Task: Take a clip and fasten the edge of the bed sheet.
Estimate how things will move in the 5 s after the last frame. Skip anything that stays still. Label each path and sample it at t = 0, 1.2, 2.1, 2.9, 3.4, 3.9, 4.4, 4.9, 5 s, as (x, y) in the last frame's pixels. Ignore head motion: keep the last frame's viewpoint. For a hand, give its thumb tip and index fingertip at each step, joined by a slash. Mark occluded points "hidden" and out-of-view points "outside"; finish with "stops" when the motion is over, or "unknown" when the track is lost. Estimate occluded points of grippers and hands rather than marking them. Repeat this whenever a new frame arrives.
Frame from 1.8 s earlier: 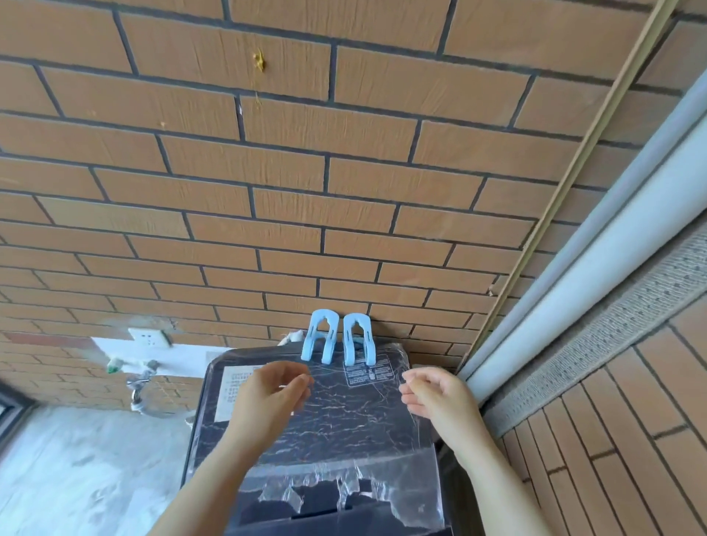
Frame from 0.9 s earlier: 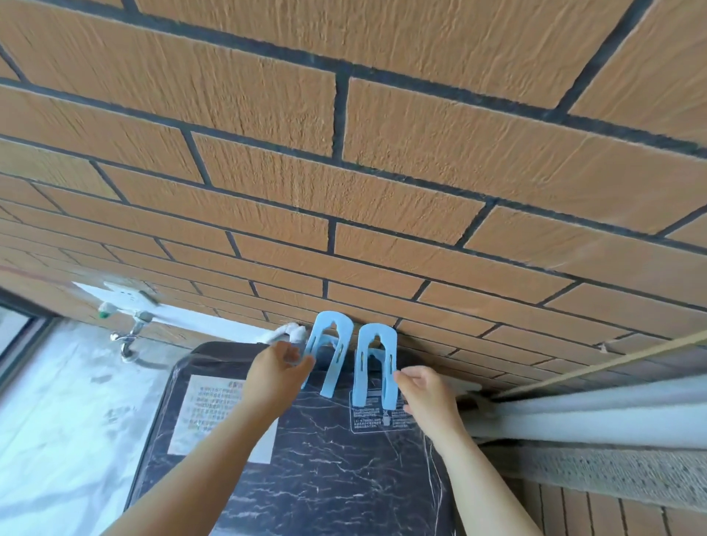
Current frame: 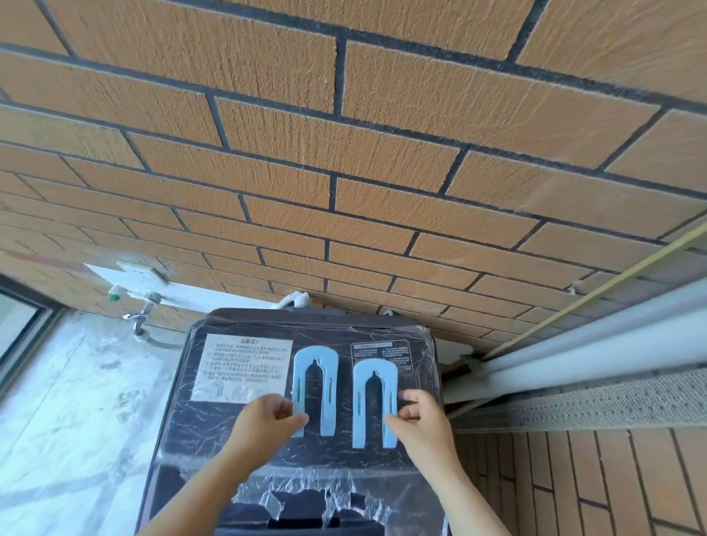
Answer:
large light blue plastic clip: (315, 387) (288, 411) hidden hidden hidden hidden hidden hidden hidden
large light blue plastic clip: (374, 399) (391, 408) outside hidden hidden hidden hidden hidden hidden
left hand: (303, 414)/(284, 427) (299, 397)/(261, 373) unknown

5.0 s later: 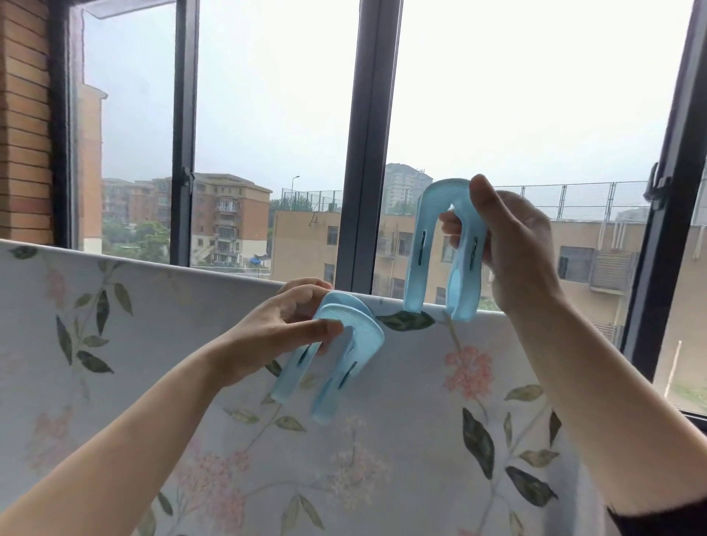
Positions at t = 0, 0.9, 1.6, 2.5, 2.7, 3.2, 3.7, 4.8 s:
large light blue plastic clip: (330, 351) (333, 350) (295, 432) outside hidden hidden outside outside
large light blue plastic clip: (446, 245) (455, 290) (449, 286) stops
left hand: (339, 327)/(348, 311) (344, 326)/(350, 313) (295, 429)/(305, 378) unknown
right hand: (475, 184)/(458, 207) (472, 228)/(463, 248) (451, 352)/(465, 317) outside outside unknown

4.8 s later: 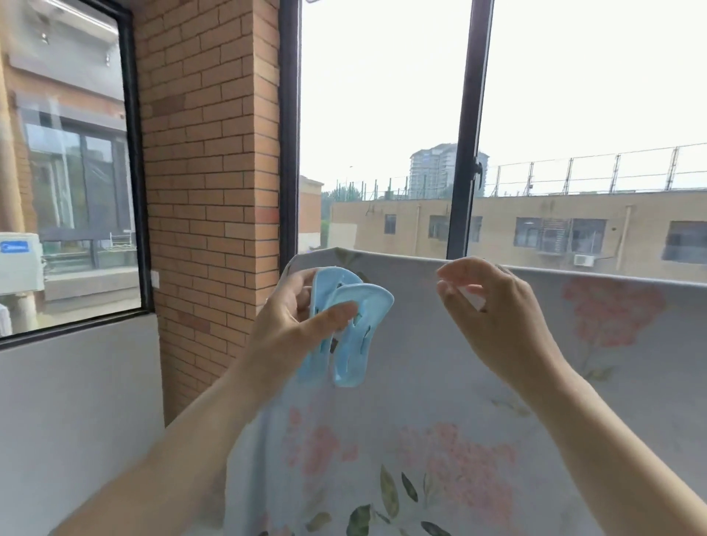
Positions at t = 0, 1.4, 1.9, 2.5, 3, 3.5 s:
large light blue plastic clip: (345, 323) (385, 222) (405, 202) (407, 237) (397, 236) (358, 231)
left hand: (353, 309)/(340, 274) (358, 232)/(366, 212) (363, 253)/(367, 253) (363, 252)/(366, 251) (364, 251)/(366, 253) (341, 314)/(354, 282)
right hand: (443, 282)/(437, 274) (399, 199)/(398, 191) (411, 166)/(413, 168) (417, 205)/(416, 207) (404, 207)/(415, 214) (397, 312)/(418, 297)

